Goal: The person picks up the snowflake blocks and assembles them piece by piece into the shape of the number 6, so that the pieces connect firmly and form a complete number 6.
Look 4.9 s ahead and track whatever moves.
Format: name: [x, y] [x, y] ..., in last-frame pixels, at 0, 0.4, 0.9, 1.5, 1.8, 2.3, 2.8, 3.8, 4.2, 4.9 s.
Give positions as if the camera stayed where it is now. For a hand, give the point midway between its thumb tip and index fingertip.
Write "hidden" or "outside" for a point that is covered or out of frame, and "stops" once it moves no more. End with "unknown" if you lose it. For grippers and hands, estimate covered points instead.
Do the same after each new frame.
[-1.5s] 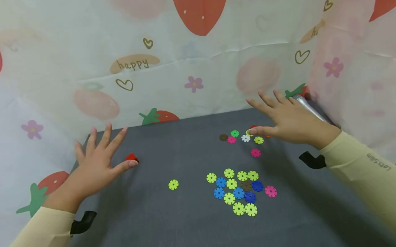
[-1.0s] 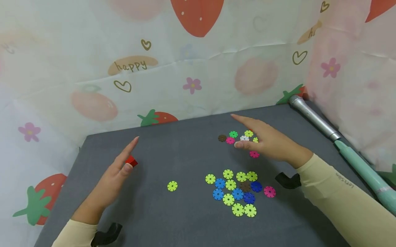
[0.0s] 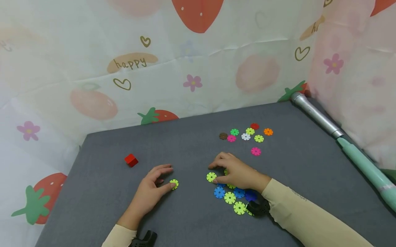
yellow-green snowflake block: [174, 184] [172, 183] [177, 177] [198, 173] [196, 175] [201, 177] [202, 180] [193, 170] stops
yellow-green snowflake block: [212, 177] [213, 177] [211, 167] [212, 168] [210, 172] [210, 175] [210, 177] [199, 166] [199, 166] [201, 168]
left hand: [174, 173] [174, 179] [178, 173] [195, 171] [194, 173] [199, 176] [201, 178] [192, 168] stops
right hand: [207, 172] [211, 174] [210, 166] [212, 166] [211, 169] [211, 172] [210, 173] [223, 150] [223, 158] [226, 167]

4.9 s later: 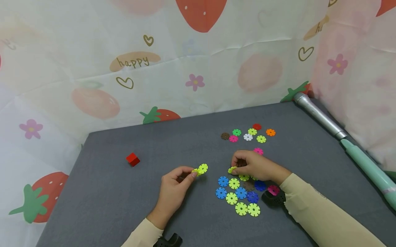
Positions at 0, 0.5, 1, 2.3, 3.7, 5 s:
yellow-green snowflake block: [197, 172] [200, 175] [201, 177] [202, 181] [185, 179] [190, 180]
yellow-green snowflake block: [203, 168] [207, 173] [209, 175] [210, 180] hidden [191, 174]
yellow-green snowflake block: [233, 170] [224, 167] [218, 172] [217, 177] [183, 163] [192, 167]
yellow-green snowflake block: [244, 178] [244, 178] [244, 178] [244, 178] [244, 178] [241, 160]
left hand: [195, 169] [199, 173] [201, 174] [202, 178] [187, 162] [189, 165]
right hand: [228, 167] [222, 165] [218, 170] [216, 173] [235, 155] [237, 158]

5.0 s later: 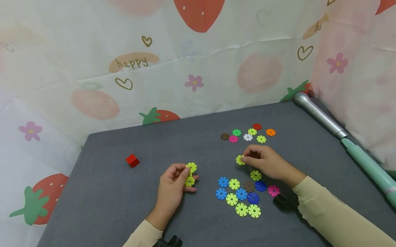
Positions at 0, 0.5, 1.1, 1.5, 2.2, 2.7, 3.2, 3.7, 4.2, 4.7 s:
yellow-green snowflake block: [189, 181] [193, 183] [201, 183] [202, 184] [198, 182] [196, 181] [200, 181] [206, 166] [201, 160] [202, 173]
yellow-green snowflake block: [191, 174] [194, 178] hidden hidden hidden [195, 175] [195, 176] [200, 169] [202, 167] [201, 176]
yellow-green snowflake block: [192, 167] [196, 172] [205, 176] [205, 177] [202, 174] [194, 168] [191, 170] [195, 170] [201, 173] [200, 171]
yellow-green snowflake block: [241, 160] [231, 161] [217, 172] [213, 174] [210, 174] [198, 163] [192, 164] [191, 170] [204, 179] [198, 173]
left hand: [189, 165] [193, 169] [201, 175] [201, 176] [200, 173] [190, 167] [187, 163] [189, 167] [199, 171] [198, 171]
right hand: [237, 158] [230, 161] [218, 169] [214, 171] [211, 170] [224, 157] [231, 159] [229, 178] [231, 178] [231, 174]

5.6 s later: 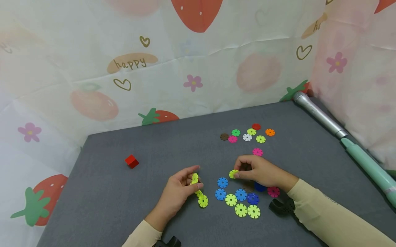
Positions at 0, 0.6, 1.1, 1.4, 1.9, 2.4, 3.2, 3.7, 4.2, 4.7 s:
yellow-green snowflake block: [203, 200] [205, 198] [195, 196] [193, 192] [193, 196] [193, 199] [185, 166] [186, 167] stops
yellow-green snowflake block: [199, 193] [202, 190] hidden hidden hidden hidden [190, 171] stops
yellow-green snowflake block: [196, 185] [197, 180] [194, 180] [193, 179] [196, 181] [196, 181] [195, 175] stops
yellow-green snowflake block: [195, 178] [200, 173] [201, 174] [202, 175] [204, 179] [203, 178] [202, 174] [203, 174] [205, 174] [206, 176]
yellow-green snowflake block: [234, 174] [228, 172] [219, 170] [213, 171] [212, 176] [211, 174] [209, 172] [210, 173] [213, 173] [213, 175]
left hand: [198, 171] [201, 173] [202, 172] [203, 172] [205, 176] [203, 174] [190, 164] stops
right hand: [230, 172] [224, 168] [218, 166] [214, 168] [213, 172] [211, 169] [236, 154] [249, 160] [250, 172] [249, 172]

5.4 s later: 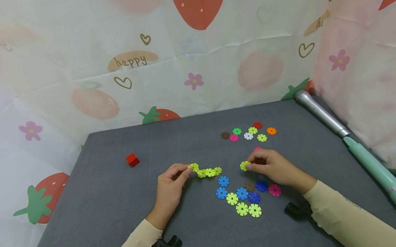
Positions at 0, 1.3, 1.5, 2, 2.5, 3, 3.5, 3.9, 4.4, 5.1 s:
yellow-green snowflake block: [194, 167] [197, 170] [197, 170] [198, 171] [198, 172] [197, 170] [185, 165] [185, 167] stops
yellow-green snowflake block: [197, 171] hidden hidden hidden hidden hidden [189, 167] stops
yellow-green snowflake block: [202, 174] [202, 175] [202, 176] [202, 175] [202, 177] [202, 176] [193, 169] stops
yellow-green snowflake block: [210, 172] [210, 175] [210, 175] [210, 174] [210, 176] [208, 174] [200, 165] [202, 166] stops
yellow-green snowflake block: [217, 171] [217, 174] [216, 176] [216, 174] [215, 175] [214, 174] [206, 161] [209, 161] [209, 161] [210, 164]
yellow-green snowflake block: [245, 166] [205, 164] [203, 166] [202, 166] [200, 167] [199, 166] [184, 158] [183, 160] [182, 160] [185, 163]
left hand: [191, 165] [193, 167] [193, 168] [195, 169] [194, 169] [193, 167] [184, 165] [183, 162] [184, 160] [187, 161]
right hand: [241, 165] [207, 163] [206, 164] [204, 162] [201, 161] [199, 160] [215, 155] [223, 162] [227, 192] [229, 190]

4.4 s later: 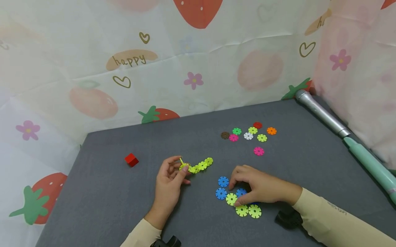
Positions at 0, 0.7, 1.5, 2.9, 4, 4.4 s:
yellow-green snowflake block: [184, 167] [186, 168] [190, 171] [191, 174] [187, 170] [188, 170]
yellow-green snowflake block: [194, 169] [194, 171] [198, 174] [198, 178] [196, 173] [196, 173]
yellow-green snowflake block: [202, 165] [203, 168] [205, 172] [206, 176] [206, 170] [207, 168]
yellow-green snowflake block: [209, 161] [210, 164] [213, 170] [214, 174] [214, 167] [214, 164]
yellow-green snowflake block: [181, 161] [185, 163] [190, 166] [193, 170] [186, 166] [185, 166]
yellow-green snowflake block: [231, 199] [232, 197] [225, 174] [195, 166] [184, 162] [182, 162]
left hand: [184, 160] [186, 161] [191, 165] [194, 166] [189, 162] [186, 161]
right hand: [227, 192] [229, 191] [223, 170] [196, 162] [220, 150] [229, 163]

